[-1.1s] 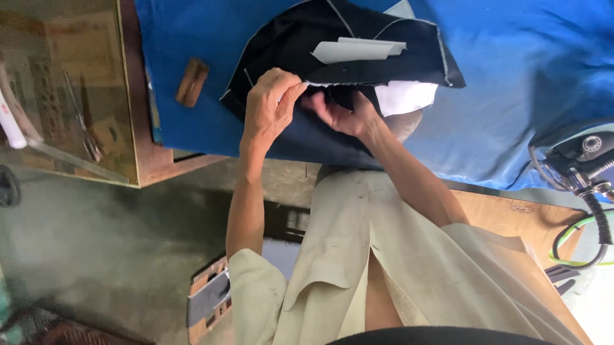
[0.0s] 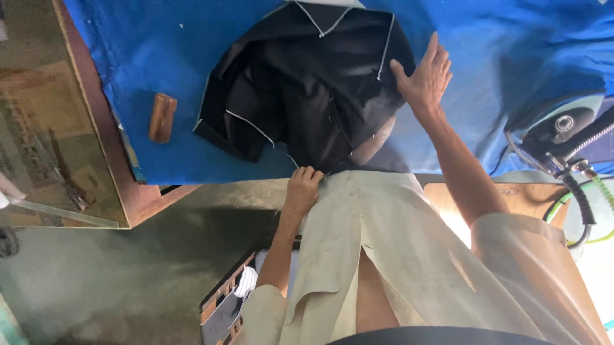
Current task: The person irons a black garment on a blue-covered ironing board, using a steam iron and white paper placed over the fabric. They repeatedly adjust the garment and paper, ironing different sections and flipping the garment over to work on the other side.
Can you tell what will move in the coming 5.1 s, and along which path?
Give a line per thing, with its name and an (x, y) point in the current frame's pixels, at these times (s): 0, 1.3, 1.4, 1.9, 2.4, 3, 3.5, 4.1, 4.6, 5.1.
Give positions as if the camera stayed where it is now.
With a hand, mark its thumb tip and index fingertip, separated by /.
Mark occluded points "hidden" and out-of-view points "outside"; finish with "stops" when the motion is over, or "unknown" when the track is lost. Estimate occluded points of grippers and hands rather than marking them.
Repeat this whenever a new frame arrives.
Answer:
black garment: (307, 86) (323, 94) (327, 93) (327, 92) (325, 86) (314, 86) stops
white paper sheet: (331, 3) (331, 3) (331, 3) (331, 3) (331, 3) outside (326, 162) (353, 129) (345, 113) (346, 114)
left hand: (311, 178)/(319, 175) (315, 79)/(312, 68) (315, 78)/(312, 66) (355, 136)/(364, 123) (340, 122)/(348, 108) outside (314, 162)/(321, 159) (346, 89)/(349, 79) (369, 158)/(371, 136) (359, 154)/(365, 137)
right hand: (394, 62)/(432, 37) (381, 129)/(382, 118) (380, 131)/(400, 114) (369, 138)/(408, 124) (344, 139)/(353, 116) (430, 135)/(430, 127) (342, 178)/(360, 182) (379, 160)/(385, 171) (564, 123)/(559, 145) (605, 120)/(592, 118)

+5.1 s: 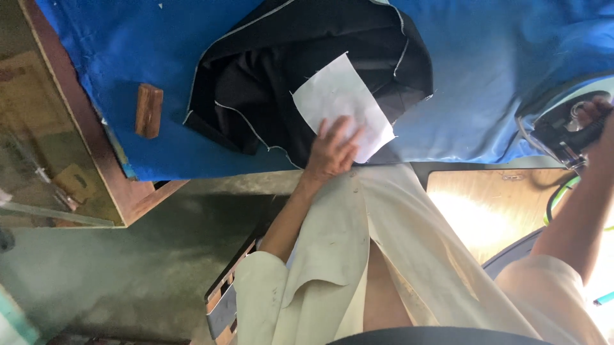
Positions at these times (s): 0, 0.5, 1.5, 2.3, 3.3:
white paper sheet: (342, 105) (332, 102) (330, 111) (323, 99) (323, 99)
steam iron: (574, 120) (377, 130) (350, 106) (335, 110) (361, 130)
left hand: (357, 148)/(363, 129) (316, 110)/(308, 89) (315, 106)/(305, 87) (249, 104)/(242, 87) (185, 140)/(173, 128)
right hand: (609, 99)/(596, 97) (361, 139)/(393, 137) (335, 86)/(362, 102) (333, 121)/(357, 130) (360, 147)/(379, 140)

